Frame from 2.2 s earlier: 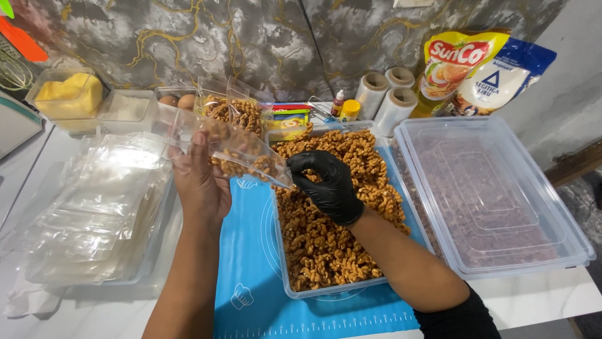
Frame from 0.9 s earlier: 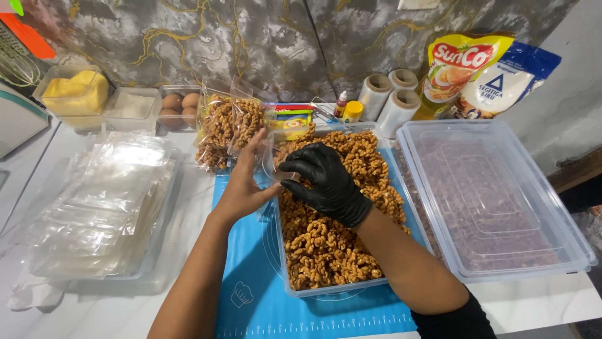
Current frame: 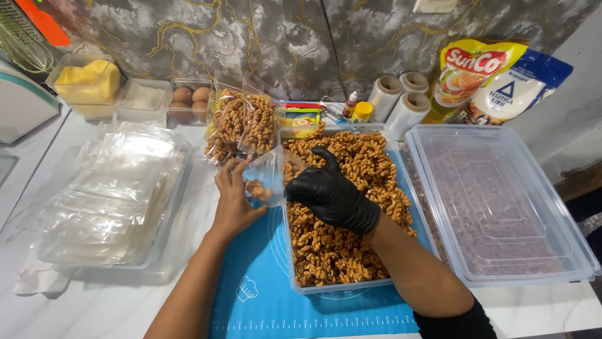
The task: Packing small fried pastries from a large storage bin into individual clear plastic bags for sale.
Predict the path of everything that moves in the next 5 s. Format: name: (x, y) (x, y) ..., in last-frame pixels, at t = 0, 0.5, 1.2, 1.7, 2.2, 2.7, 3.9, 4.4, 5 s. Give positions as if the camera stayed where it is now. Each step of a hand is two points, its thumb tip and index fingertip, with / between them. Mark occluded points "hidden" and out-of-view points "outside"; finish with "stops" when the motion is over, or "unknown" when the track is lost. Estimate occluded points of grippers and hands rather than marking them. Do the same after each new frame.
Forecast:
clear plastic zip bag: (268, 181) (262, 195) (260, 193) (262, 193) (260, 189) (262, 179) (249, 162) (259, 166) (259, 168)
left hand: (266, 205)/(250, 161) (258, 188)/(249, 160) (262, 193)/(242, 160) (261, 193)/(242, 161) (261, 192)/(240, 159) (259, 194)/(239, 156) (274, 197)/(251, 163) (278, 201)/(246, 161) (270, 198)/(235, 155)
right hand: (289, 192)/(284, 192) (272, 223)/(263, 218) (308, 178)/(295, 157) (308, 191)/(300, 169) (309, 184)/(303, 171) (319, 154)/(314, 152) (245, 82)/(257, 89) (260, 116)/(256, 114) (256, 130)/(250, 124)

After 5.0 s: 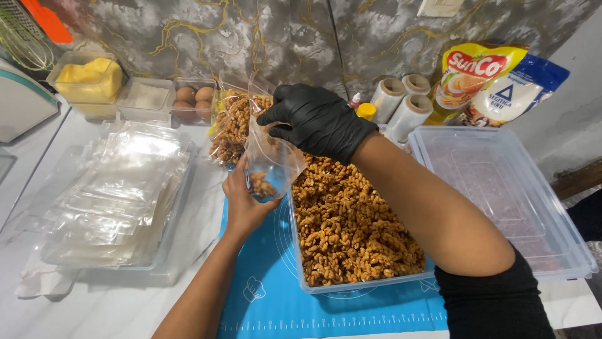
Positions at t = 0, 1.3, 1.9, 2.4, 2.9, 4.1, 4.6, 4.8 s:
clear plastic zip bag: (270, 167) (265, 165) (272, 173) (279, 179) (279, 188) (291, 193) stops
twisted fried pastry: hidden hidden (294, 168) (298, 175) (273, 201) hidden hidden hidden
left hand: (279, 197)/(244, 154) (265, 195)/(239, 151) (269, 198)/(246, 150) (272, 195)/(235, 156) (242, 171)/(248, 169) (252, 178)/(261, 175) (248, 177)/(255, 178) (248, 176)/(255, 177)
right hand: (269, 129)/(263, 122) (346, 172)/(336, 160) (301, 162)/(291, 155) (305, 171)/(302, 166) (302, 205)/(283, 201) (298, 196)/(280, 190) (297, 202)/(283, 189) (299, 202)/(285, 193)

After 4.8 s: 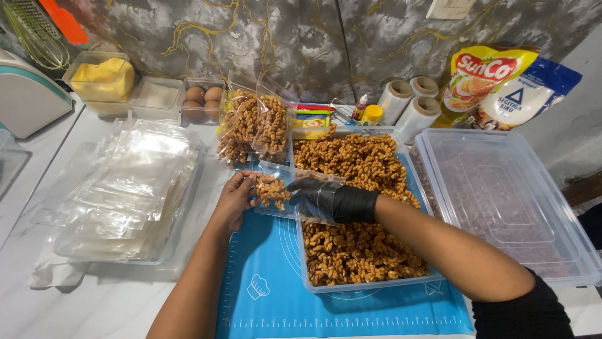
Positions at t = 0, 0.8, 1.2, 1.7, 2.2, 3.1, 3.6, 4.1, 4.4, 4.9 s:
clear plastic zip bag: (294, 193) (295, 191) (294, 193) (293, 190) (296, 191) (289, 189) (292, 196) (283, 192) (282, 193) (282, 181)
left hand: (254, 175)/(260, 176) (252, 171)/(259, 175) (251, 170)/(259, 174) (250, 169)/(257, 172) (251, 172)/(259, 174) (245, 170)/(251, 175) (281, 214)/(283, 169) (280, 203)/(265, 162) stops
right hand: (303, 202)/(289, 193) (306, 206)/(290, 197) (301, 201)/(283, 197) (298, 205)/(282, 195) (308, 202)/(288, 190) (318, 213)/(302, 200) (320, 216)/(301, 207) (342, 158)/(333, 142) (337, 164)/(334, 155) (356, 158)/(352, 148)

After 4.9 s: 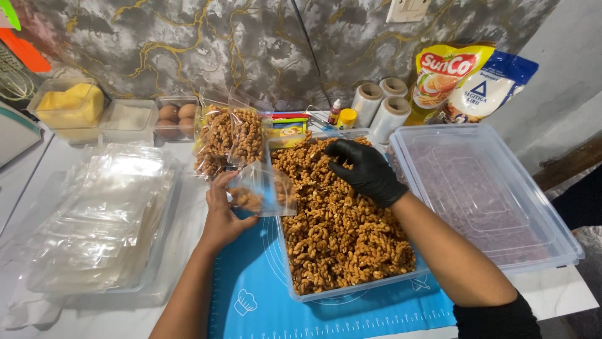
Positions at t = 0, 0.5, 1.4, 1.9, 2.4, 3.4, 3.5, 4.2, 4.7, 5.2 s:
clear plastic zip bag: (261, 192) (265, 192) (249, 180) (254, 180) (270, 197) (279, 213) (279, 213) (276, 210) stops
twisted fried pastry: (330, 160) (278, 170) hidden hidden hidden hidden hidden hidden hidden hidden
twisted fried pastry: hidden hidden hidden (326, 154) (286, 187) hidden hidden hidden hidden hidden
left hand: (258, 214)/(236, 175) (271, 235)/(254, 185) (265, 219)/(239, 177) (269, 217)/(238, 174) (273, 237)/(256, 182) (264, 252)/(269, 193) (262, 251)/(267, 193) (261, 249)/(265, 190) (260, 239)/(261, 184) (263, 238)/(261, 181)
right hand: (329, 162)/(325, 153) (285, 164)/(274, 159) (323, 166)/(317, 153) (332, 157)/(323, 144) (288, 177)/(275, 179) (308, 188)/(298, 185) (308, 188)/(297, 185) (307, 167)/(292, 183) (304, 159)/(282, 186) (295, 163)/(281, 183)

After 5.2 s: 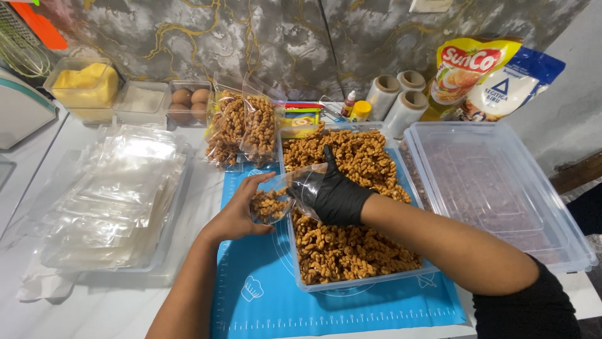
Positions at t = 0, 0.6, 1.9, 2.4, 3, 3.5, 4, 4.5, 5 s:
clear plastic zip bag: (287, 197) (289, 195) (281, 184) (285, 189) (286, 196) (287, 203) (284, 209) (285, 205) (287, 214)
twisted fried pastry: hidden hidden (359, 160) (337, 167) (310, 186) (291, 196) (282, 206) hidden hidden
left hand: (274, 228)/(275, 171) (277, 229)/(273, 170) (269, 216)/(256, 165) (273, 223)/(267, 172) (268, 236)/(270, 177) (268, 242)/(272, 181) (270, 247)/(275, 185) (270, 246)/(273, 181) (272, 247)/(278, 188)
right hand: (309, 154)/(294, 174) (316, 196)/(303, 187) (354, 167)/(355, 154) (344, 168)/(341, 155) (326, 186)/(318, 183) (307, 202)/(308, 198) (301, 207)/(303, 206) (302, 201)/(300, 203) (306, 227)/(300, 224)

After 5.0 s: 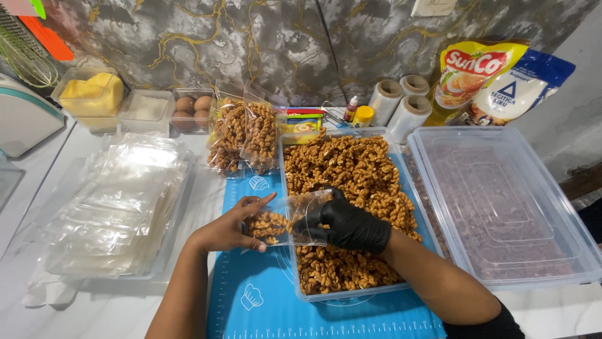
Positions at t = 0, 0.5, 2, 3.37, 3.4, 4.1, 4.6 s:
clear plastic zip bag: (285, 220) (286, 225) (290, 218) (267, 182) stops
left hand: (270, 253)/(277, 194) (270, 227)/(273, 195) (270, 262)/(279, 193) (259, 217)/(246, 165) (259, 217)/(245, 164) (261, 213)/(241, 160) (260, 213)/(240, 161)
right hand: (304, 233)/(298, 230) (301, 219)/(291, 208) (305, 217)/(292, 199) (372, 151)/(358, 139) (375, 150)/(361, 138) (306, 204)/(297, 191) (321, 189)/(316, 181)

